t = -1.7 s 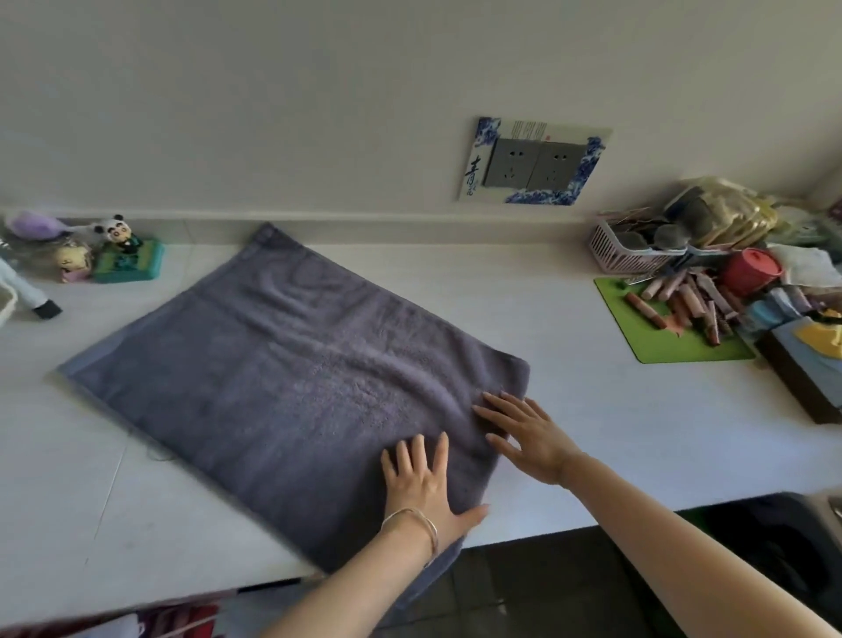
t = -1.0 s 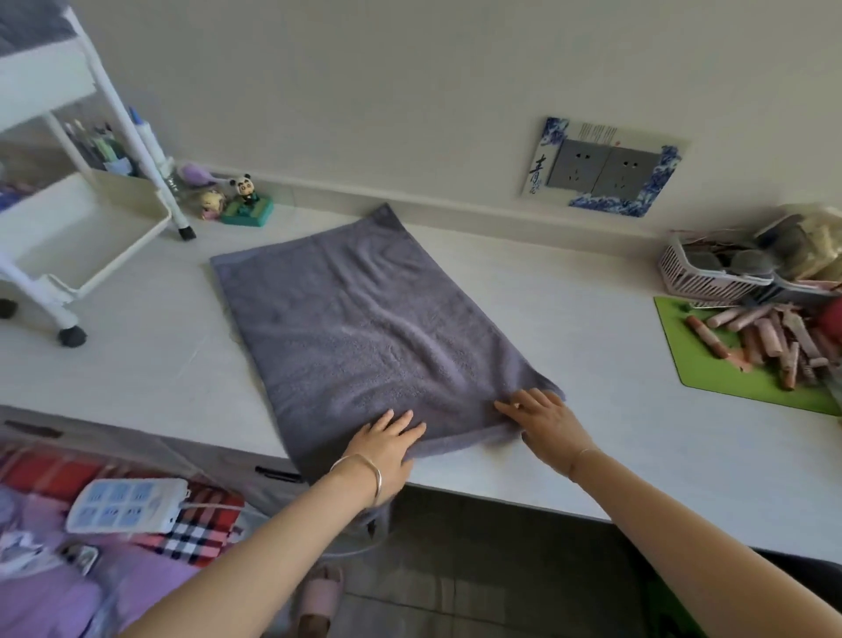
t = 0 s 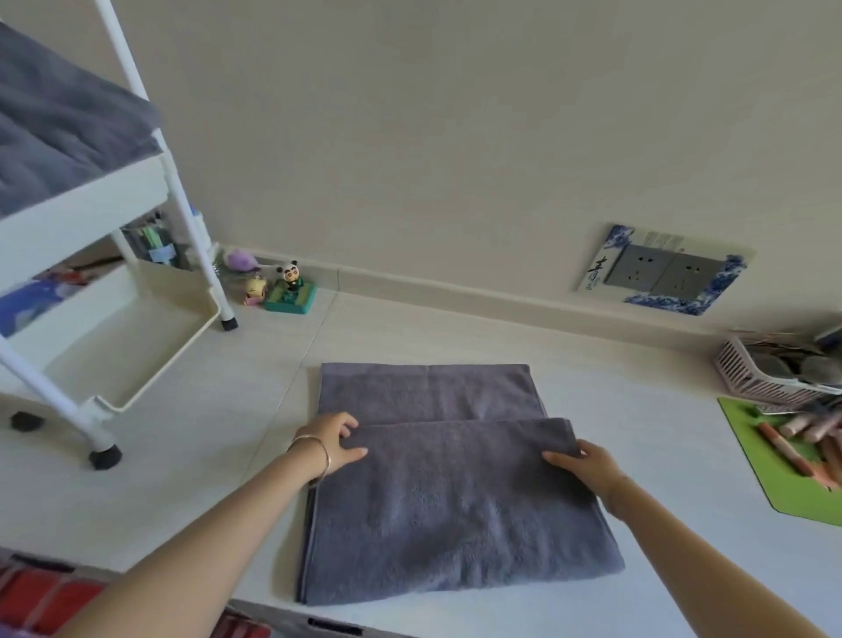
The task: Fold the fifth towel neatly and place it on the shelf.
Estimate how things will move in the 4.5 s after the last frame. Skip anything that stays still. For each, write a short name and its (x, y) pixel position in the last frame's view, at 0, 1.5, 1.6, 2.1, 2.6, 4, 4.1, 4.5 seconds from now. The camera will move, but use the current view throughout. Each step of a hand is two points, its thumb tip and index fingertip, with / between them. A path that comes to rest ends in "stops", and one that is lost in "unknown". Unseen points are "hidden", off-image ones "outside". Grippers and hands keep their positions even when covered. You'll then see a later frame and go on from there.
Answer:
gray-purple towel: (454, 487) (436, 449) (439, 453) (446, 453) (442, 457) (437, 460) (439, 460) (444, 460)
left hand: (369, 447)/(355, 425) (357, 388)/(331, 381) (364, 399)/(337, 387) (369, 374)/(360, 378) (357, 413)/(344, 423) (411, 465)/(407, 424) (409, 465)/(405, 422) (374, 436)/(371, 410)
right hand: (543, 459)/(551, 454) (528, 385)/(538, 392) (536, 396)/(546, 408) (558, 411)/(559, 423) (548, 452)/(559, 471) (534, 490)/(567, 470) (541, 485)/(573, 476) (538, 475)/(547, 484)

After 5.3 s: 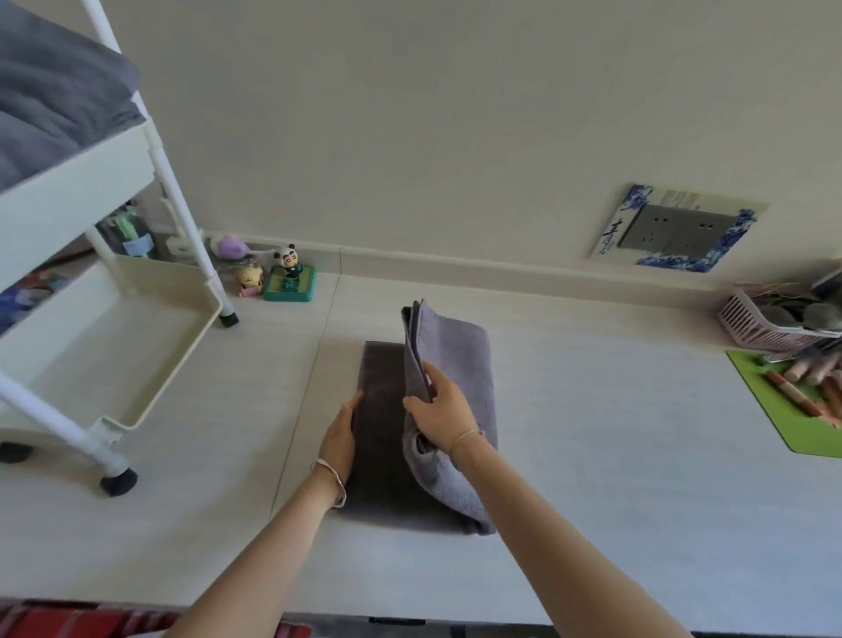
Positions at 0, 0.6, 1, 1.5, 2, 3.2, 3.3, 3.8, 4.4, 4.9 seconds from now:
gray-purple towel: (428, 421) (411, 430) (420, 428) (434, 432) (426, 431) (439, 435) (439, 431) (312, 335) (161, 324) (124, 312)
left hand: (356, 394)/(375, 394) (346, 379)/(364, 380) (405, 412)/(401, 389) (424, 410)/(416, 372) (396, 388)/(360, 352) (383, 439)/(338, 450) (383, 428)/(361, 445) (214, 339)/(222, 355) (154, 351)/(86, 358) (108, 294)/outside
right hand: (408, 397)/(411, 364) (375, 400)/(383, 376) (429, 398)/(436, 380) (456, 419)/(466, 388) (479, 409)/(506, 382) (497, 432)/(523, 449) (491, 429)/(512, 438) (378, 307)/(390, 304) (194, 280)/(214, 275) (123, 265)/(145, 254)

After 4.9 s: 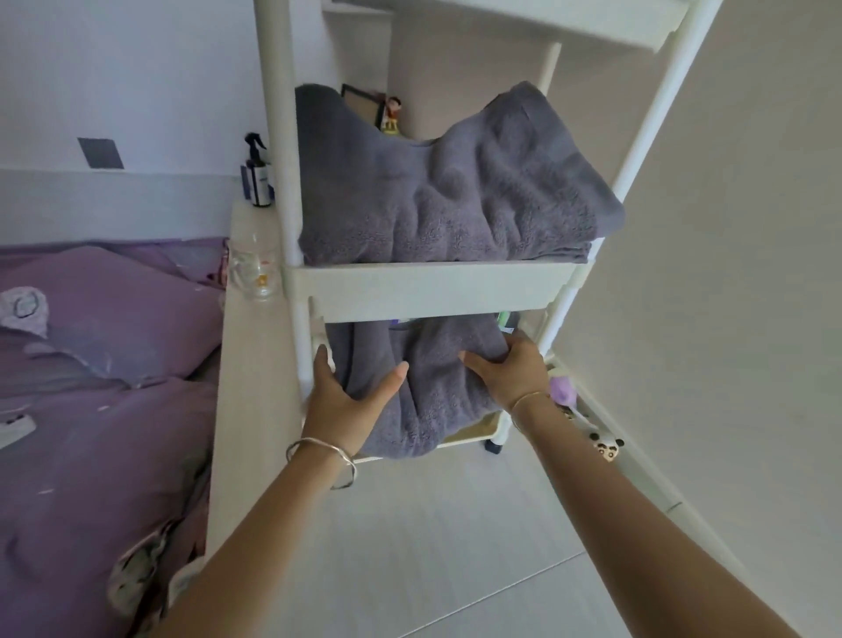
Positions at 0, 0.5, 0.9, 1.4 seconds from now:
left hand: (414, 370)/(341, 334) (404, 370)/(335, 309) (420, 441)/(382, 397) (409, 459)/(358, 370)
right hand: (460, 347)/(483, 350) (457, 350)/(476, 353) (448, 390)/(448, 363) (447, 407)/(464, 410)

